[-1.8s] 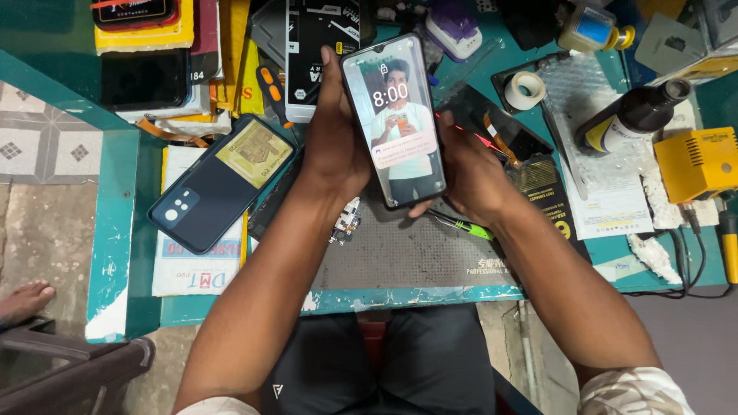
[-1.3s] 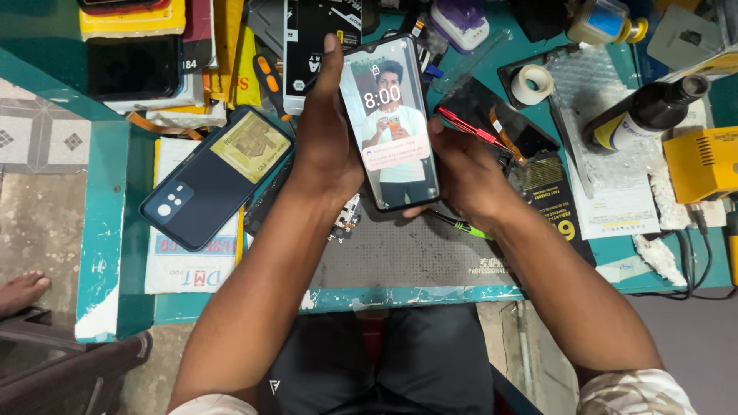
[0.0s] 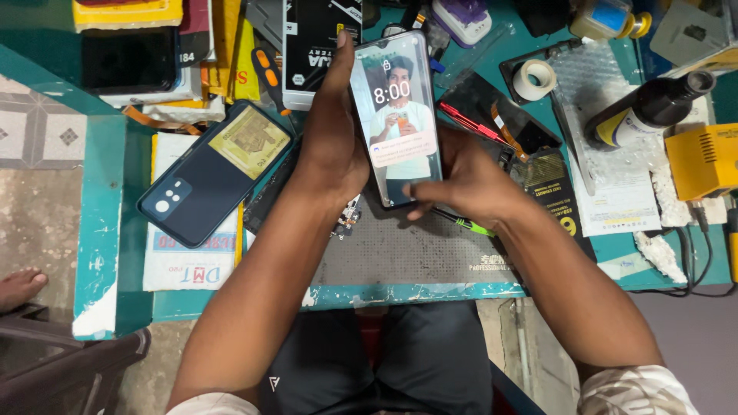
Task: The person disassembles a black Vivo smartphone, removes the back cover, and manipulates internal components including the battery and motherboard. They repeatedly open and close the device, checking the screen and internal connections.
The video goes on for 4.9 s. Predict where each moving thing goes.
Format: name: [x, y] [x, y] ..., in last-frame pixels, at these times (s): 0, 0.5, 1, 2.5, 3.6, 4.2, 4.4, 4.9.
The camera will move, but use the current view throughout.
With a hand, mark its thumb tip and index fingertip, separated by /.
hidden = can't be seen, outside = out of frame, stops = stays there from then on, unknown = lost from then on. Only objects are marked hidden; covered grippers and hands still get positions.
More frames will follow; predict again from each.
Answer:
black Vivo smartphone without back cover: [395, 121] [395, 119] [401, 118] [401, 148] [398, 147] [390, 99] [390, 114] [396, 115]
left hand: [342, 39]/[404, 55] [339, 33]/[408, 60] [408, 86]/[402, 55] [404, 122]/[356, 96] [400, 119]/[361, 91] [276, 24]/[367, 32] [305, 47]/[407, 29] [324, 36]/[423, 35]
right hand: [407, 186]/[398, 139] [462, 107]/[390, 123] [468, 105]/[399, 120] [428, 173]/[429, 167] [426, 169]/[425, 165] [451, 125]/[424, 116] [438, 137]/[399, 131] [441, 127]/[405, 135]

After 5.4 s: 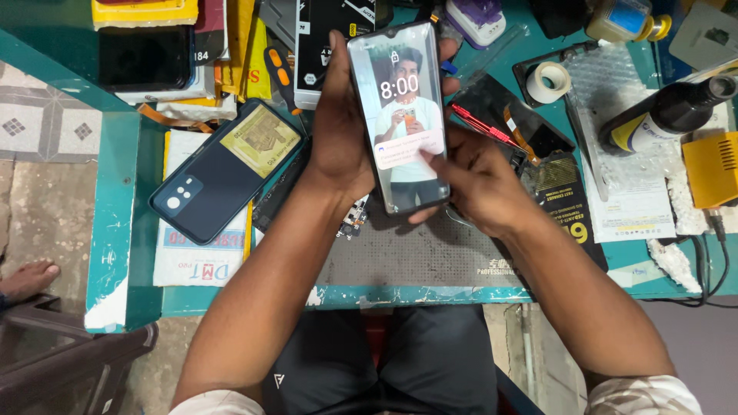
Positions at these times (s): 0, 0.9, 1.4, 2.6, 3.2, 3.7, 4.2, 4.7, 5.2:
black Vivo smartphone without back cover: [399, 119] [395, 121] [421, 137] [410, 132] [410, 135] [414, 137] [411, 135] [426, 156] [387, 125]
left hand: [330, 42]/[426, 40] [322, 40]/[420, 41] [360, 44]/[456, 65] [347, 47]/[445, 56] [351, 46]/[452, 58] [350, 49]/[452, 79] [352, 54]/[448, 69] [378, 64]/[466, 90] [312, 39]/[419, 53]
right hand: [423, 154]/[404, 146] [412, 159]/[402, 138] [414, 180]/[461, 90] [406, 201]/[494, 68] [412, 186]/[509, 61] [428, 171]/[423, 121] [387, 226]/[486, 75] [421, 180]/[469, 78] [393, 213]/[389, 177]

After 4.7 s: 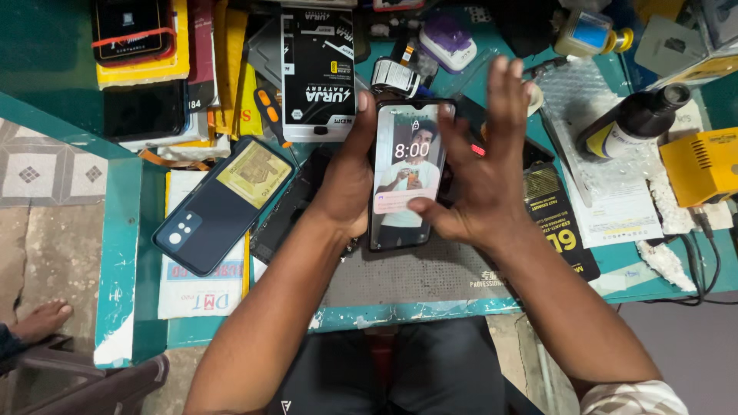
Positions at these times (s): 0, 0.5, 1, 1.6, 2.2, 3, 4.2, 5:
black Vivo smartphone without back cover: [408, 174] [371, 148] [375, 149] [368, 145] [373, 150] [378, 163] stops
left hand: [357, 95]/[442, 112] [297, 77]/[396, 82] [299, 75]/[399, 68] [289, 75]/[387, 71] [239, 110]/[334, 91] [262, 122]/[373, 125] [294, 117]/[388, 122] [293, 117]/[385, 126]
right hand: [406, 197]/[440, 102] [384, 229]/[376, 196] [423, 174]/[488, 77] [401, 192]/[449, 98] [407, 198]/[402, 179] [387, 228]/[394, 156] [389, 237]/[402, 145] [387, 238]/[401, 145]

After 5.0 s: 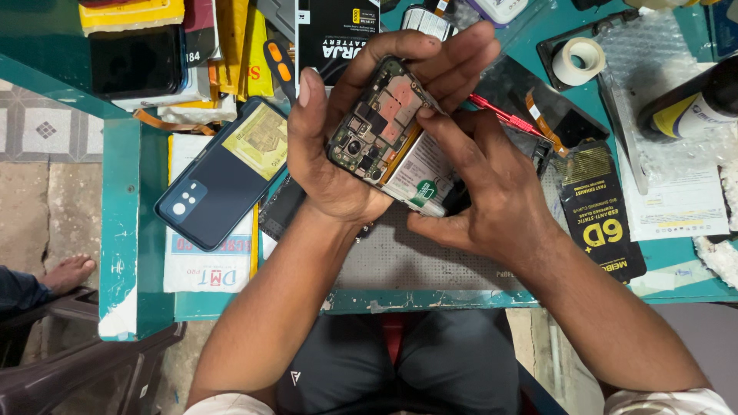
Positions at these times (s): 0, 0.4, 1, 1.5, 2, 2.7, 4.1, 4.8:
black Vivo smartphone without back cover: [404, 138] [403, 138] [399, 137] [399, 140] [400, 140] [397, 137] [399, 137] [388, 183]
left hand: [292, 76]/[410, 91] [290, 74]/[408, 94] [286, 61]/[397, 96] [296, 66]/[401, 94] [301, 62]/[401, 91] [289, 50]/[381, 96] [313, 47]/[390, 91] [298, 140]/[360, 119]
right hand: [404, 221]/[429, 114] [404, 222]/[429, 116] [399, 217]/[427, 123] [401, 219]/[418, 126] [402, 219]/[410, 132] [402, 210]/[405, 134] [408, 206]/[378, 153] [409, 246]/[412, 132]

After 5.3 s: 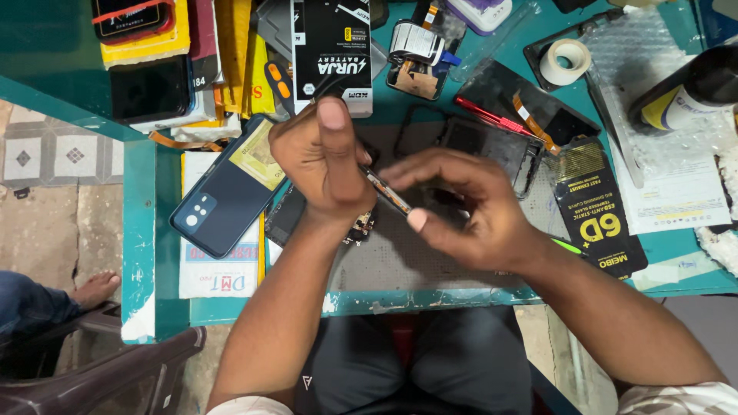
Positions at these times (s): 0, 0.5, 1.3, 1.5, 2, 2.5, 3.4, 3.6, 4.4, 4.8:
black Vivo smartphone without back cover: [386, 191] [389, 194] [391, 194] [386, 185] [449, 122] [458, 107] [462, 110] [474, 101] [454, 101] [456, 103]
left hand: [330, 109]/[350, 158] [345, 111]/[355, 157] [354, 113]/[355, 155] [322, 96]/[350, 147] [435, 126]/[352, 23] [460, 126]/[363, 45] [475, 154]/[382, 41] [484, 182]/[373, 32] [493, 174]/[377, 39] [485, 158]/[377, 51]
right hand: [411, 217]/[396, 186] [414, 209]/[411, 203] [414, 206]/[412, 200] [403, 222]/[390, 153] [517, 116]/[439, 119] [554, 102]/[480, 111] [555, 100]/[471, 99] [561, 96]/[477, 84] [530, 107]/[456, 106] [533, 117]/[465, 96]

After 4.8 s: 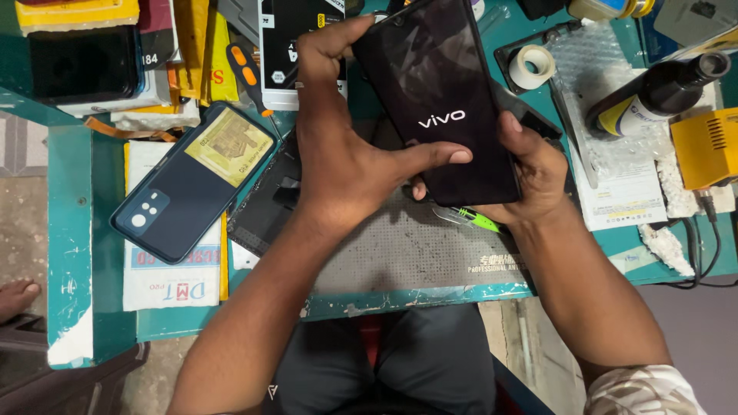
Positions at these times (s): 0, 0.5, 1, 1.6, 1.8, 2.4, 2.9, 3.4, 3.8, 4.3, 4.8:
black Vivo smartphone without back cover: [438, 100] [436, 101] [439, 103] [439, 102] [399, 103] [426, 86] [424, 82] [399, 85] [388, 82] [391, 71] [440, 110]
left hand: [466, 158]/[358, 36] [464, 151]/[362, 41] [457, 129]/[365, 41] [219, 59]/outside [218, 55]/outside [383, 69]/[403, 95] [400, 87]/[411, 80] [360, 72]/[370, 69] [363, 57]/[373, 56] [406, 85]/[409, 63] [445, 136]/[443, 101]
right hand: [514, 118]/[443, 93] [514, 118]/[444, 94] [518, 118]/[443, 109] [506, 115]/[425, 95] [398, 169]/[446, 75] [402, 152]/[517, 54] [401, 162]/[545, 43] [490, 123]/[450, 86] [452, 135]/[440, 76] [453, 127]/[449, 66] [486, 100]/[546, 75]

